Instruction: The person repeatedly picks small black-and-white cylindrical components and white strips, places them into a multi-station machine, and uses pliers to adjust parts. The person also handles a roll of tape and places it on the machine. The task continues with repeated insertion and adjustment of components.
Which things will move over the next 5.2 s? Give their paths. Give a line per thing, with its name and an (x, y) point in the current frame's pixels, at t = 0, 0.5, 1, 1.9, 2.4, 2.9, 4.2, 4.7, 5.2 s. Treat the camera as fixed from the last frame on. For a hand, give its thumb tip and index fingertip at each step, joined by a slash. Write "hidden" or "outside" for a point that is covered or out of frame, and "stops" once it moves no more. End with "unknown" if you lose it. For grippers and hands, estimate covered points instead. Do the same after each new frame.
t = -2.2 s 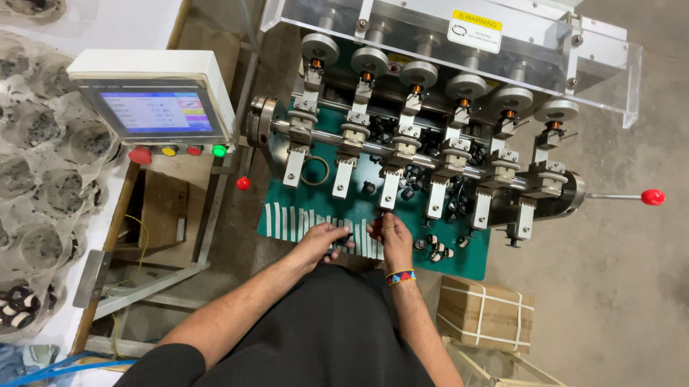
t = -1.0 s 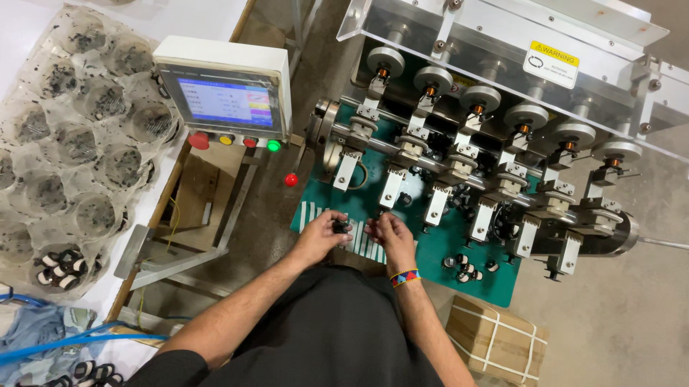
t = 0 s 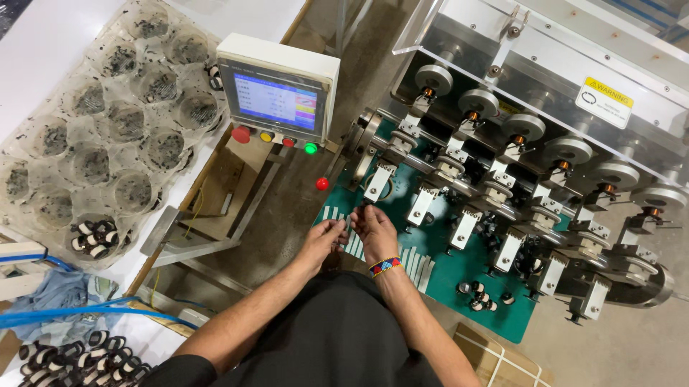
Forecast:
bunch of black-and-white taped coils: (477, 296) (477, 296) (477, 296) (463, 280) (472, 273) (467, 271) (469, 277) (436, 279) (312, 305)
left hand: (344, 217)/(348, 224) (360, 214)/(364, 222) (397, 215)/(397, 226) (342, 301)/(324, 302) (348, 316)/(331, 319) (347, 322)/(330, 325) (353, 336)/(340, 338) (415, 291)/(399, 268) (296, 328)/(305, 323)
right hand: (371, 202)/(363, 201) (376, 243)/(368, 238) (464, 294)/(487, 294) (446, 279)/(459, 268) (460, 288)/(467, 268) (451, 283)/(457, 268) (462, 288)/(466, 272) (427, 283)/(425, 269) (305, 319)/(296, 304)

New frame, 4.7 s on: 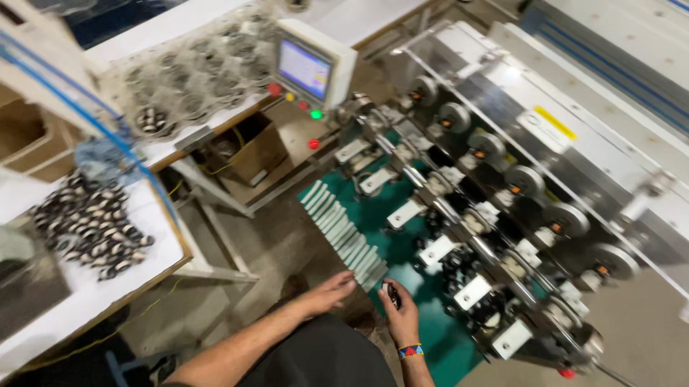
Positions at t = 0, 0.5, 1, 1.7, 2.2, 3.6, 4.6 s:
bunch of black-and-white taped coils: (392, 293) (269, 255) (169, 245) hidden hidden hidden hidden
nearly empty tape roll: (369, 185) (369, 185) (369, 185) (369, 185) (375, 192) (387, 341) (354, 297)
left hand: (359, 279)/(361, 266) (250, 264)/(261, 272) (196, 360)/(191, 380) (194, 332)/(197, 332) (208, 309)/(211, 309) (403, 327)/(400, 317) (364, 255)/(348, 234)
right hand: (380, 290)/(385, 280) (260, 260)/(261, 247) (167, 253)/(163, 238) (212, 223)/(217, 206) (358, 208)/(368, 190) (390, 337)/(377, 338) (343, 307)/(347, 306)

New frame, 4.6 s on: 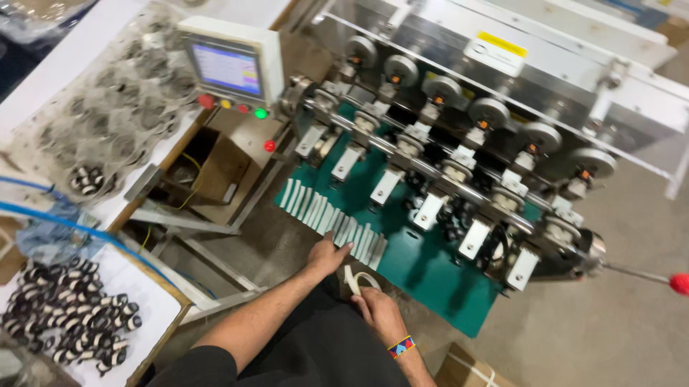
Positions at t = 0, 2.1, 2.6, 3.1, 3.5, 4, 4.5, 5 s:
cream masking tape roll: hidden hidden hidden outside (301, 202) (350, 233) (399, 269) (415, 290)
left hand: (358, 239)/(334, 223) outside unknown

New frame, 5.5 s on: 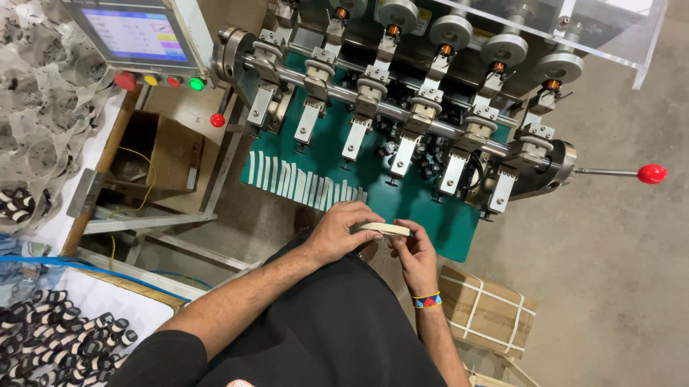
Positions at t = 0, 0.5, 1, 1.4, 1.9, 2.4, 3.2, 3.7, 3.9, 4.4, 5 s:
cream masking tape roll: (384, 229) (366, 220) (343, 204) (327, 194) (326, 194) (329, 194) (335, 188) (333, 187) (332, 189) (341, 195) (373, 224)
left hand: (380, 237)/(381, 222) (355, 229)/(357, 214) (345, 220)/(345, 206) (336, 213)/(339, 199) (336, 213)/(343, 197) (339, 213)/(345, 196) (343, 206)/(348, 190) (342, 207)/(346, 187) (345, 209)/(348, 190) (349, 208)/(347, 195) (366, 236)/(366, 206)
right hand: (395, 236)/(398, 222) (378, 229)/(380, 216) (357, 227)/(376, 206) (337, 219)/(353, 209) (336, 217)/(345, 220) (340, 216)/(349, 221) (345, 210)/(355, 215) (349, 208)/(362, 206) (348, 207)/(354, 203) (357, 210)/(363, 208) (365, 238)/(373, 233)

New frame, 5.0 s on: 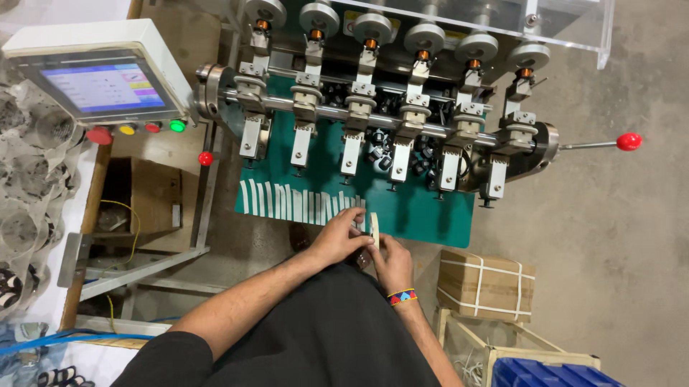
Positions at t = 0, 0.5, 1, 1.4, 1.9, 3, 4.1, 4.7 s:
cream masking tape roll: (375, 230) (382, 264) (395, 260) (391, 256) hidden (391, 265) (387, 259) (389, 248)
left hand: (370, 243)/(364, 213) (380, 260)/(377, 249) (399, 214)/(398, 211) (395, 210)/(397, 205) (405, 201)/(401, 200) (389, 270)/(390, 249) (394, 209)/(392, 204) (399, 210)/(398, 201)
right hand: (370, 245)/(376, 238) (376, 266)/(380, 263) (399, 246)/(386, 257) (396, 238)/(385, 248) (398, 240)/(394, 254) (379, 265)/(384, 261) (391, 245)/(379, 254) (391, 231)/(389, 237)

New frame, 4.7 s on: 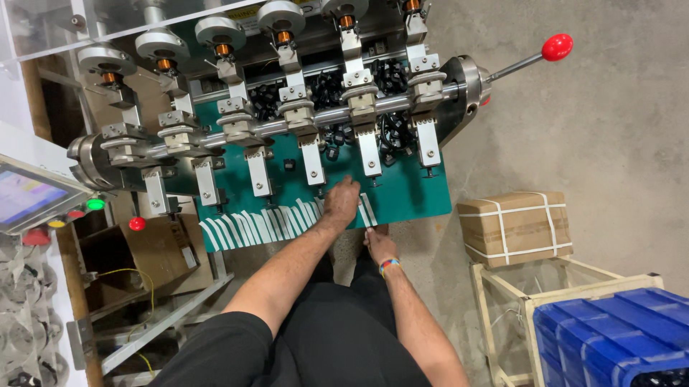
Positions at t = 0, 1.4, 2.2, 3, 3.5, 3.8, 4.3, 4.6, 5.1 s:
cream masking tape roll: (369, 236) (366, 244) (358, 250) (356, 256) (353, 255) (341, 254) (346, 251) (348, 256) (344, 258)
left hand: (363, 196)/(359, 187) (354, 219)/(343, 190) (352, 197)/(348, 187) (345, 191)/(345, 199) (345, 196)/(339, 183) (345, 251)/(336, 236) (335, 187)/(333, 183) (336, 197)/(325, 180) (336, 241)/(336, 233)
right hand: (364, 219)/(368, 225) (349, 239)/(353, 245) (348, 224)/(345, 244) (350, 235)/(343, 245) (334, 238)/(347, 249) (327, 255)/(335, 251) (339, 229)/(333, 241) (339, 243)/(339, 261) (357, 230)/(345, 248)

